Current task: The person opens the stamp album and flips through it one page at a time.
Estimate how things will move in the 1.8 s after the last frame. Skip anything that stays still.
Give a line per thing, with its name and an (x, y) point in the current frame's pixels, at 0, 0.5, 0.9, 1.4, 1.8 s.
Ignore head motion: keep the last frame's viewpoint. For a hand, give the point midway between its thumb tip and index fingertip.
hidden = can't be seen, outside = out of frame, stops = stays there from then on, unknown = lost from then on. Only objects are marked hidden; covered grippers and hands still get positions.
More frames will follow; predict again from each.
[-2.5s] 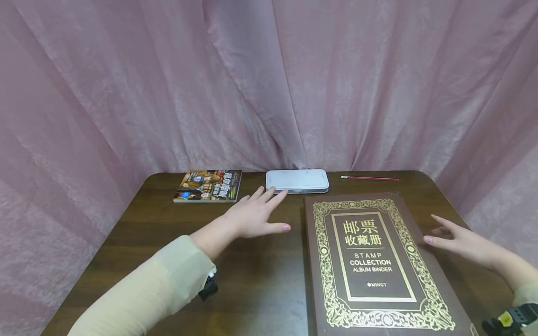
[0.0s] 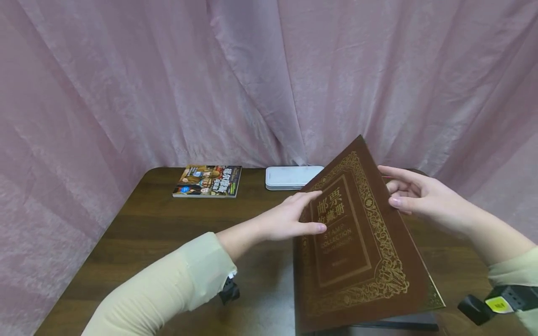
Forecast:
brown stamp album binder: (353, 238) (337, 238) (320, 238) (301, 233) (289, 233)
left hand: (321, 207) (319, 191) (314, 179) (298, 166) (289, 168)
right hand: (381, 182) (350, 176) (325, 175) (300, 176) (290, 183)

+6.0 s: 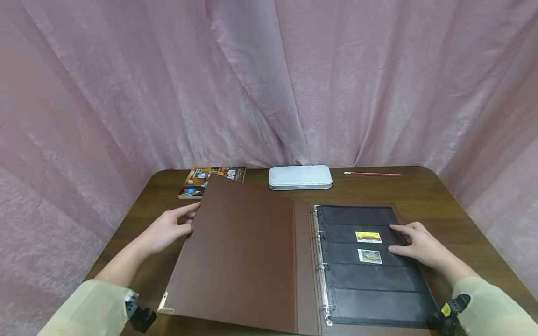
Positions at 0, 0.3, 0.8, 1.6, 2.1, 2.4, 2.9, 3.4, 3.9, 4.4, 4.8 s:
left hand: (196, 214) (195, 222) (197, 233) (200, 241) (200, 242) (200, 242) (200, 242) (200, 243) (200, 242) (200, 242) (203, 232)
right hand: (385, 237) (385, 238) (386, 238) (387, 237) (392, 236) (391, 236) (391, 236) (393, 234) (400, 227) (402, 222) (403, 217)

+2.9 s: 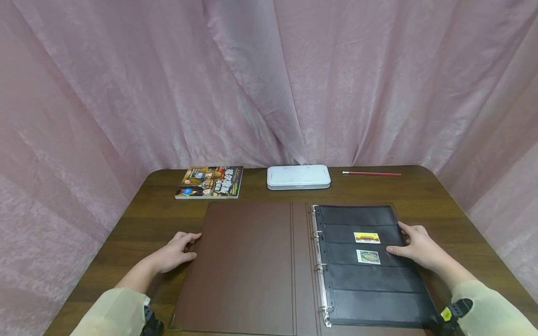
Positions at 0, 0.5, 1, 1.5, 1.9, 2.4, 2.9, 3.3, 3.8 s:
black album page with yellow and gray stamps: (372, 263) (374, 262) (376, 261) (377, 259) (379, 257) (380, 254) (378, 250) (377, 248) (371, 245)
left hand: (198, 244) (198, 244) (198, 244) (198, 243) (201, 233) (210, 224) (218, 221) (222, 218) (229, 212)
right hand: (389, 236) (391, 234) (398, 227) (400, 223) (402, 217) (401, 210) (394, 201) (389, 195) (380, 190)

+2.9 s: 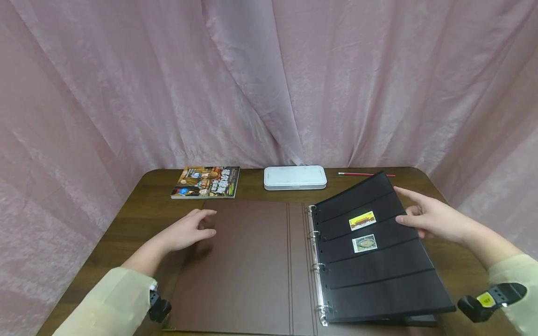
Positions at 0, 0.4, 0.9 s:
left hand: (215, 221) (219, 218) (227, 212)
right hand: (389, 201) (384, 195) (375, 190)

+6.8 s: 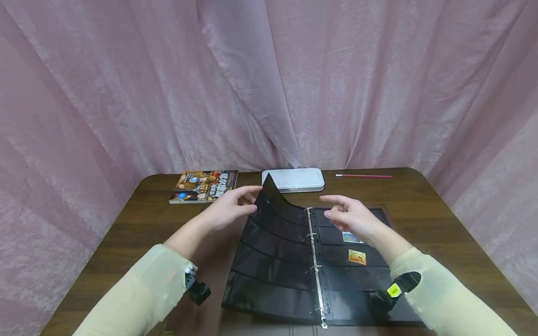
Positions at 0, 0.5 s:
left hand: (258, 196) (246, 202)
right hand: (319, 206) (332, 211)

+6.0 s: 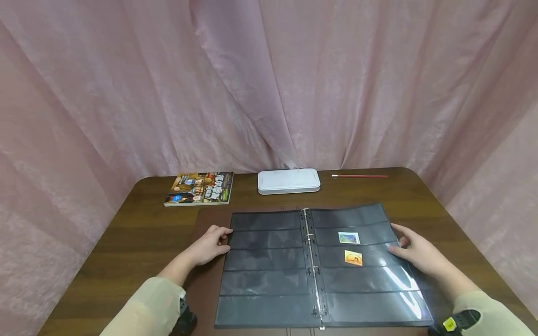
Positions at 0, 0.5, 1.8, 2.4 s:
black album page with blue and orange stamps: (363, 264) (366, 260) (368, 249) (365, 245)
left hand: (230, 238) (231, 232) (238, 211) (244, 204)
right hand: (386, 236) (392, 228) (389, 202) (380, 195)

